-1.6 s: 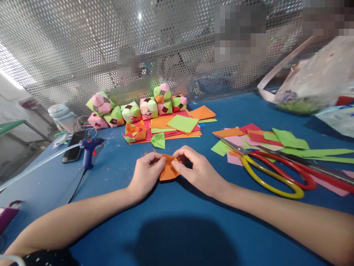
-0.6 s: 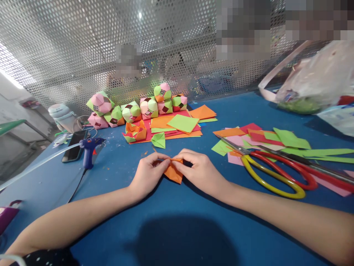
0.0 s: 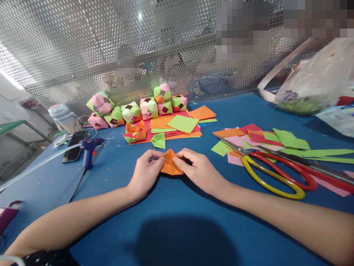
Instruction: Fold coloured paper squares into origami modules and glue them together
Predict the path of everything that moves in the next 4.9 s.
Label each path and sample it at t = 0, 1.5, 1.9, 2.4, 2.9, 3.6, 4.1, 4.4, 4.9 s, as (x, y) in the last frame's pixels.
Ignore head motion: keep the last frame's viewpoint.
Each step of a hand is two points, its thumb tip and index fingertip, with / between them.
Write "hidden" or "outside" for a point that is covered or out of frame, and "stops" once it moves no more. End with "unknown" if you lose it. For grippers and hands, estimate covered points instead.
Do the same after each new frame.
orange folded paper module: (170, 164) (169, 168) (167, 167) (167, 166) (163, 162) (160, 159) (167, 164) (167, 165) (164, 164)
green folded paper module: (158, 140) (158, 140) (158, 140) (158, 140) (155, 142) (166, 152) (168, 156) (171, 174) (164, 156)
left hand: (166, 157)/(165, 159) (165, 167)/(165, 164) (164, 165)/(164, 162) (162, 164)/(161, 161) (161, 163)/(161, 159) (159, 158)/(163, 155) (160, 162)/(161, 160) (160, 163)/(162, 152) (160, 161)/(162, 153)
right hand: (175, 158)/(175, 165) (174, 166)/(181, 174) (171, 165)/(185, 174) (175, 146)/(176, 152) (159, 137)/(157, 138) (169, 144)/(171, 146) (171, 153)/(173, 154) (172, 155)/(168, 156) (170, 156)/(173, 155)

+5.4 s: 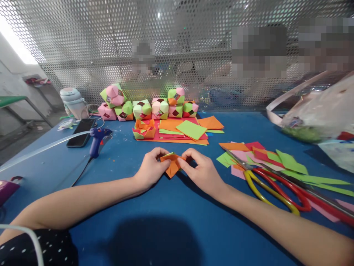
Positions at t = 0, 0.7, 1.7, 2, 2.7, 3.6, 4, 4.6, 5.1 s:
orange folded paper module: (172, 166) (174, 166) (174, 166) (169, 158) (172, 163) (174, 166) (174, 164) stops
green folded paper module: (170, 155) (169, 156) (167, 158) (168, 165) (179, 171) (171, 154) stops
left hand: (170, 161)/(170, 158) (170, 163)/(171, 161) (168, 162)/(166, 163) (167, 159)/(165, 158) (175, 162)/(177, 161) (175, 158)/(177, 160) (174, 157)/(174, 160) (172, 162)/(173, 159) (171, 161)/(171, 160)
right hand: (180, 159)/(184, 163) (177, 162)/(181, 169) (178, 161)/(186, 173) (176, 162)/(183, 172) (179, 158)/(183, 167) (178, 156)/(176, 161) (179, 155)/(173, 159) (179, 156)/(176, 160) (177, 161)/(185, 170)

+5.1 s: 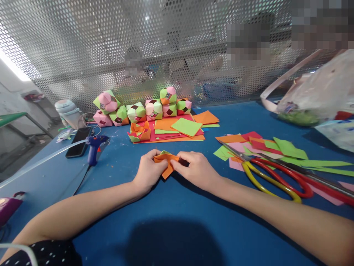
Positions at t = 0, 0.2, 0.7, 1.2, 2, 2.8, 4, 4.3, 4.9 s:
orange folded paper module: (168, 164) (168, 165) (171, 169) (171, 168) (204, 206) (179, 258) (163, 172) stops
green folded paper module: (164, 154) (165, 154) (175, 164) (177, 167) hidden (183, 236) (166, 164) stops
blue hot glue gun: (95, 146) (95, 146) (95, 146) (95, 146) (89, 154) (116, 154) (180, 186) stops
left hand: (167, 162)/(167, 160) (167, 163)/(167, 161) (172, 164)/(172, 162) (174, 164)/(175, 163) (214, 234)/(224, 190) (173, 255)/(187, 239) (162, 172)/(166, 170) stops
right hand: (173, 161)/(181, 169) (173, 161)/(180, 168) (176, 158)/(174, 159) (176, 159)/(175, 161) (89, 167)/(102, 157) (122, 162)/(122, 161) (187, 189)/(188, 187) (188, 188)/(189, 188) (188, 190)/(191, 191)

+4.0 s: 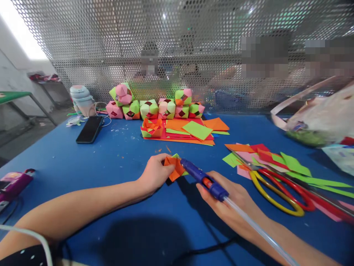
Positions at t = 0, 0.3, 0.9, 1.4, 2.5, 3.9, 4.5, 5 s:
green folded paper module: (179, 160) (179, 160) (179, 160) (179, 160) (181, 161) (181, 161) (179, 161) (184, 166)
blue hot glue gun: (204, 180) (204, 179) (203, 180) (208, 181) (208, 181) (212, 183) (216, 180) (211, 161)
left hand: (174, 167)/(178, 166) (175, 167)/(179, 165) (175, 168)/(180, 166) (174, 168)/(179, 165) (176, 169)/(181, 167) (175, 169)/(180, 167) (174, 167)/(177, 166) (181, 172)/(182, 169)
right hand: (201, 186)/(202, 183) (202, 185)/(203, 185) (202, 186)/(205, 188) (202, 186)/(208, 189) (202, 186)/(206, 190) (204, 186)/(211, 192) (207, 186)/(215, 192) (203, 165)/(201, 165)

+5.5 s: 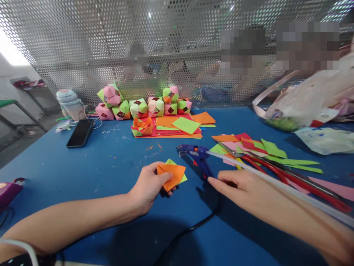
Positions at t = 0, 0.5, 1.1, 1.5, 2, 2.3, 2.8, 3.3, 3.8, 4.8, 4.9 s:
orange folded paper module: (172, 176) (183, 188) (182, 188) (183, 189) (184, 190) (186, 191) (186, 195) (187, 197) (190, 197) (184, 182) (185, 186)
green folded paper module: (176, 169) (182, 173) (182, 173) (182, 175) (184, 176) (200, 198) (201, 201) (183, 182) (205, 200) (190, 173) (191, 178)
left hand: (176, 174)/(175, 172) (185, 183)/(184, 182) (178, 176)/(177, 179) (180, 178)/(180, 178) (180, 177)/(181, 179) (182, 178)/(182, 181) (187, 179)/(182, 181) (184, 182)/(181, 183) (182, 184)/(183, 187) (181, 176)/(176, 179) (182, 181)/(176, 182)

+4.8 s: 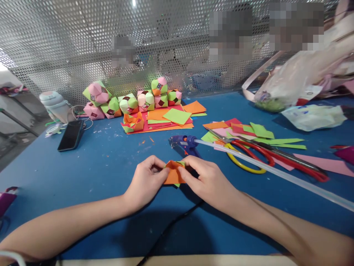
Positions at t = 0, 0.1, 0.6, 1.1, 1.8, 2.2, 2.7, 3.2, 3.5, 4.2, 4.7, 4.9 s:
orange folded paper module: (174, 174) (175, 177) (175, 180) (173, 181) (172, 177) (172, 178) (176, 180) (176, 180) (169, 171) (162, 164) (157, 160) (159, 162)
green folded paper module: (179, 164) (180, 168) (184, 187) (182, 189) (166, 163) (168, 164) (172, 165) (174, 165) (167, 158) (161, 154) (156, 150) (158, 151)
blue hot glue gun: (185, 143) (185, 143) (185, 143) (185, 143) (185, 143) (185, 143) (185, 143) (185, 143) (185, 143) (184, 145) (179, 164) (176, 165)
left hand: (170, 168)/(166, 172) (172, 173)/(166, 175) (176, 177)/(176, 173) (174, 175)/(173, 172) (171, 168)/(176, 171) (170, 169)/(175, 175) (172, 167)/(180, 164) (175, 170)/(180, 167) (169, 164)/(167, 165) (160, 158)/(159, 159) (154, 156)/(157, 155) (155, 157)/(158, 157)
right hand: (181, 168)/(183, 176) (182, 168)/(182, 175) (182, 170)/(185, 179) (178, 173)/(181, 180) (180, 169)/(182, 178) (179, 169)/(174, 167) (180, 168)/(179, 174) (179, 167)/(183, 176) (181, 167)/(180, 170) (183, 149)/(183, 151) (180, 169)/(183, 169) (180, 170)/(182, 170)

